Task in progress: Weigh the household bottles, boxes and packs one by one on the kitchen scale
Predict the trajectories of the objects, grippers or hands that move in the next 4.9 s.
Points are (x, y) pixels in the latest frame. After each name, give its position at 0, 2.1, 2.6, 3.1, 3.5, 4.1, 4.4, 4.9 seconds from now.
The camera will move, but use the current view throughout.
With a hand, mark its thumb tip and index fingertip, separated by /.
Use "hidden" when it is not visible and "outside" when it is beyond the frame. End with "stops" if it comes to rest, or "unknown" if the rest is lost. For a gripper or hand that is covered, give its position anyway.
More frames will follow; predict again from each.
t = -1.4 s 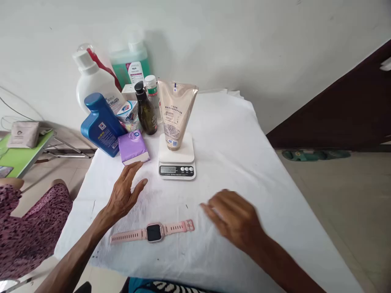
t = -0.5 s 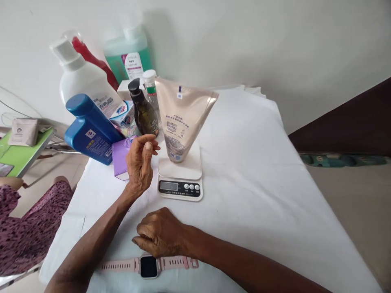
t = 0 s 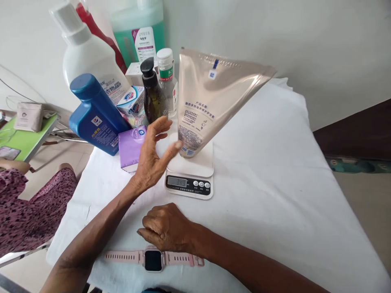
beige squeeze tube: (208, 102) (196, 29) (185, 54) stops
left hand: (182, 144)/(174, 117) (240, 29)/(207, 8) unknown
right hand: (141, 231)/(158, 233) (139, 234)/(149, 229) (142, 230)/(148, 228) (142, 226)/(153, 231) (140, 228)/(153, 231) (129, 178)/(133, 154) (121, 166)/(135, 136) (125, 158)/(136, 133)

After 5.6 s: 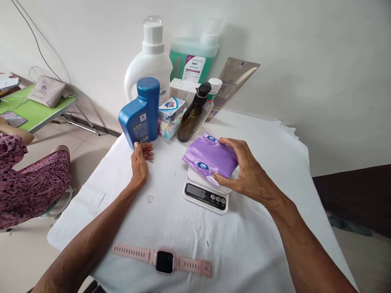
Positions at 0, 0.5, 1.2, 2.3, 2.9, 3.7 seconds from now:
left hand: (135, 141)/(152, 147) (141, 142)/(154, 148) (181, 137)/(177, 152) (184, 141)/(179, 154) (185, 141)/(179, 153) (182, 141)/(178, 153)
right hand: (213, 172)/(218, 140) (219, 205)/(218, 194) (167, 218)/(176, 224) (167, 215)/(175, 224) (167, 214)/(177, 224) (213, 172)/(245, 130)

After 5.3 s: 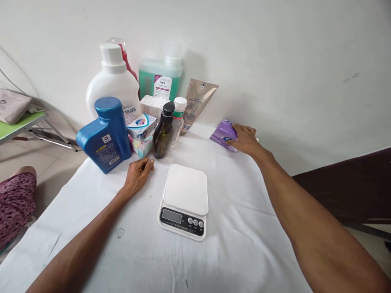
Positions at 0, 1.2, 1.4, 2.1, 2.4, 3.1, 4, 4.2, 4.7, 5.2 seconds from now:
white and blue soap box: (141, 125) (140, 136) (141, 132) (181, 124) (191, 182) stops

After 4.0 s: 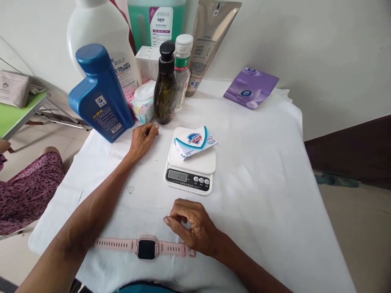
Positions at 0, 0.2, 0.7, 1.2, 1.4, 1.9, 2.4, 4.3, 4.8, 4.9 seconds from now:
white and blue soap box: (195, 142) (195, 142) (195, 142) (195, 142) (195, 142) (195, 142) (191, 144) (259, 69) stops
dark olive pump bottle: (166, 87) (166, 87) (166, 87) (166, 87) (166, 87) (166, 87) (166, 87) (166, 87) (164, 96) (164, 95)
right hand: (167, 218)/(177, 228) (181, 221)/(189, 232) (234, 184)/(236, 204) (237, 151)/(232, 167) (246, 148)/(240, 161) (240, 150)/(243, 157) (195, 157)/(179, 129) (241, 83)/(273, 83) (145, 73)/(157, 67) (149, 73)/(160, 69)

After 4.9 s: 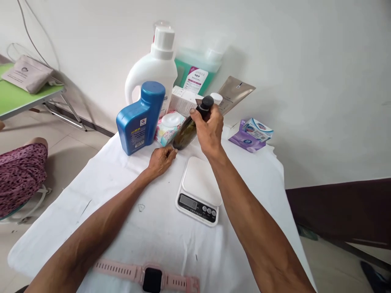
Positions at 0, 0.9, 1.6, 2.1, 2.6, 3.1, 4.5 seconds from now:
dark olive pump bottle: (190, 127) (239, 155) (245, 164) stops
left hand: (175, 151)/(172, 161) (176, 151)/(173, 161) (190, 158)/(185, 166) stops
right hand: (190, 110)/(198, 109) (253, 132)/(253, 134) (260, 153)/(261, 147) (287, 187)/(264, 185) (247, 179)/(235, 183) (243, 178)/(234, 183) (239, 179)/(234, 183)

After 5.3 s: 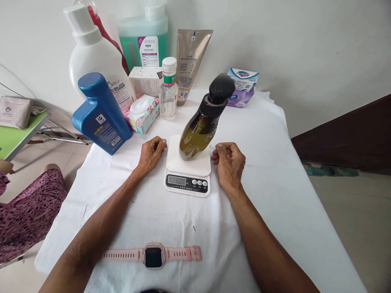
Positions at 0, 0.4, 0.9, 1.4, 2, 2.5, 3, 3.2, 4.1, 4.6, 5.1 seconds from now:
beige squeeze tube: (190, 63) (190, 63) (190, 63) (190, 63) (190, 63) (190, 63) (190, 63) (190, 63) (189, 61) (208, 67) (245, 69)
dark olive pump bottle: (203, 123) (203, 123) (203, 123) (202, 122) (216, 72) (212, 72) (212, 69) (214, 64) (213, 34) stops
right hand: (218, 144)/(216, 149) (217, 148)/(217, 147) (185, 149)/(219, 113) (178, 141)/(203, 116) (201, 87)/(221, 69) (200, 88)/(220, 69) (195, 96)/(205, 95) (196, 90)/(202, 91) (179, 83)/(185, 74) (194, 87)/(200, 88) (209, 115)/(216, 119)

